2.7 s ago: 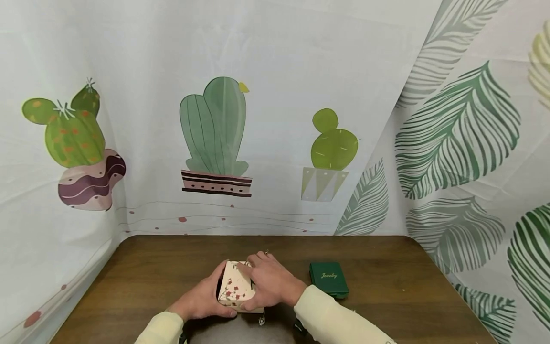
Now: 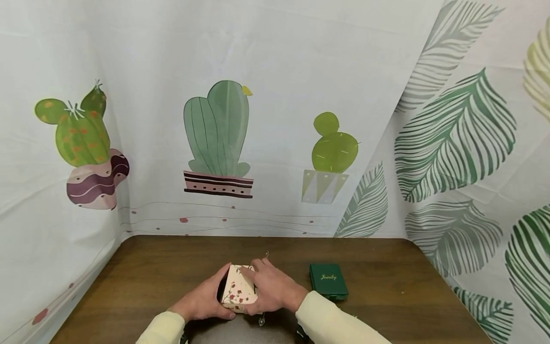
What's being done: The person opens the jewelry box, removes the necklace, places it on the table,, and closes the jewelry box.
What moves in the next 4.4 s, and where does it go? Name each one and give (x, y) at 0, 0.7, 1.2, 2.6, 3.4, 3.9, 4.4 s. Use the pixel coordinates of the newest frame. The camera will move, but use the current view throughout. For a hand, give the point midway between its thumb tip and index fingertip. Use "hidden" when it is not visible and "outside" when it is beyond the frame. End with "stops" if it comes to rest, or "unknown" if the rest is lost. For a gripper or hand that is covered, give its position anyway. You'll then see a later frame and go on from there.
cream floral box lid: (240, 287) (241, 288) (243, 289) (248, 291) (255, 289) stops
left hand: (236, 289) (239, 290) (239, 291) (237, 288) (250, 281) (266, 280) (282, 281)
right hand: (243, 289) (243, 291) (242, 292) (252, 295) (274, 290) unknown

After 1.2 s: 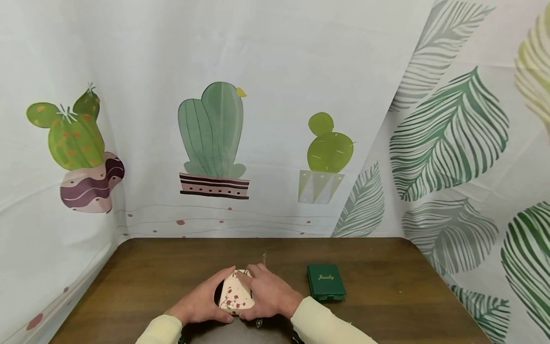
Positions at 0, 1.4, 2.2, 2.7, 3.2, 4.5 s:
cream floral box lid: (237, 290) (242, 292) (248, 290) stops
left hand: (236, 293) (234, 290) (247, 283) (263, 281) (279, 282) (313, 298)
right hand: (239, 294) (249, 296) (271, 291) unknown

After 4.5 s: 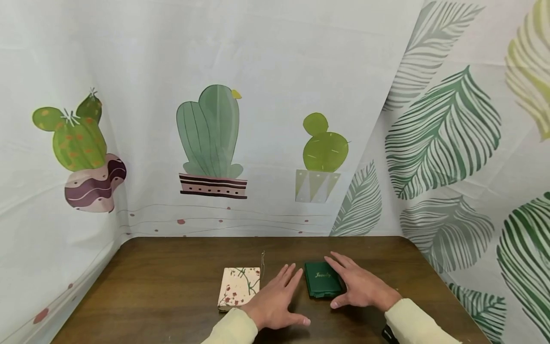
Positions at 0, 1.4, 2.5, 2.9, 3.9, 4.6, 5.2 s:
green jewelry box lid: (322, 278) (324, 276) (328, 274) (327, 272) stops
left hand: (309, 295) (310, 283) (311, 283) (308, 281) (303, 270) (301, 265) (298, 263)
right hand: (329, 280) (326, 281) (327, 281) (324, 278) (320, 271) (315, 267) (313, 265)

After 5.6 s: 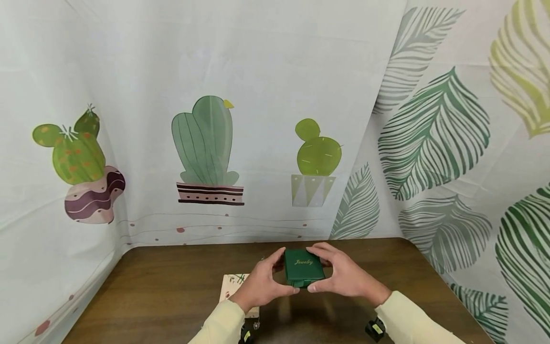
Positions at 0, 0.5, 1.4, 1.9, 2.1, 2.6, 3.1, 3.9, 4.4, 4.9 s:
green jewelry box lid: (304, 266) (303, 265) (303, 263) (304, 261) (304, 260) (306, 260) (309, 260) (317, 261) (321, 262) (326, 261)
green jewelry box base with necklace: hidden hidden hidden (299, 282) (297, 281) (285, 269) (288, 269) (292, 269) stops
right hand: (308, 268) (307, 268) (306, 264) (309, 261) (309, 261) (310, 261) (313, 261) (322, 262) (325, 263) (331, 261)

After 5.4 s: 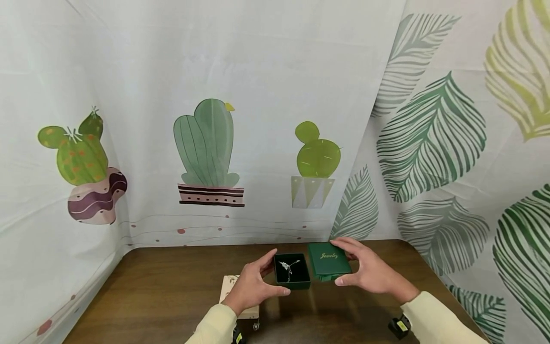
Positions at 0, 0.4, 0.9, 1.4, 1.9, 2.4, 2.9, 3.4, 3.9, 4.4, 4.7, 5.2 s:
green jewelry box base with necklace: (292, 270) (290, 271) (294, 275) (297, 279) (297, 283) (300, 287) (302, 290) (302, 293) stops
left hand: (285, 268) (285, 271) (288, 275) (291, 279) (292, 283) (295, 288) (296, 289) (297, 292) (296, 293) stops

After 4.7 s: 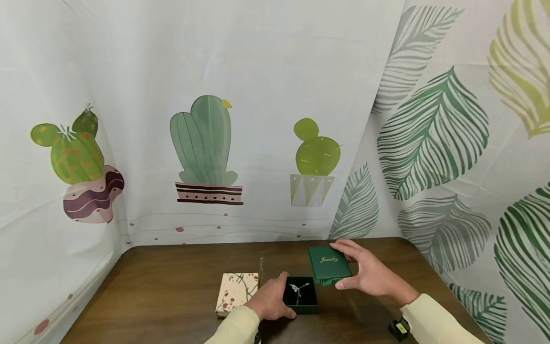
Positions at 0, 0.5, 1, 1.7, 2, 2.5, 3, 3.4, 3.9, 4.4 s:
green jewelry box lid: (329, 264) (329, 266) (336, 265) (342, 263) (345, 262) (344, 269) (344, 274) (345, 280) (345, 287) (344, 291)
right hand: (335, 265) (335, 266) (341, 265) (347, 263) (349, 262) (348, 269) (348, 276) (349, 281) (349, 290) (349, 295)

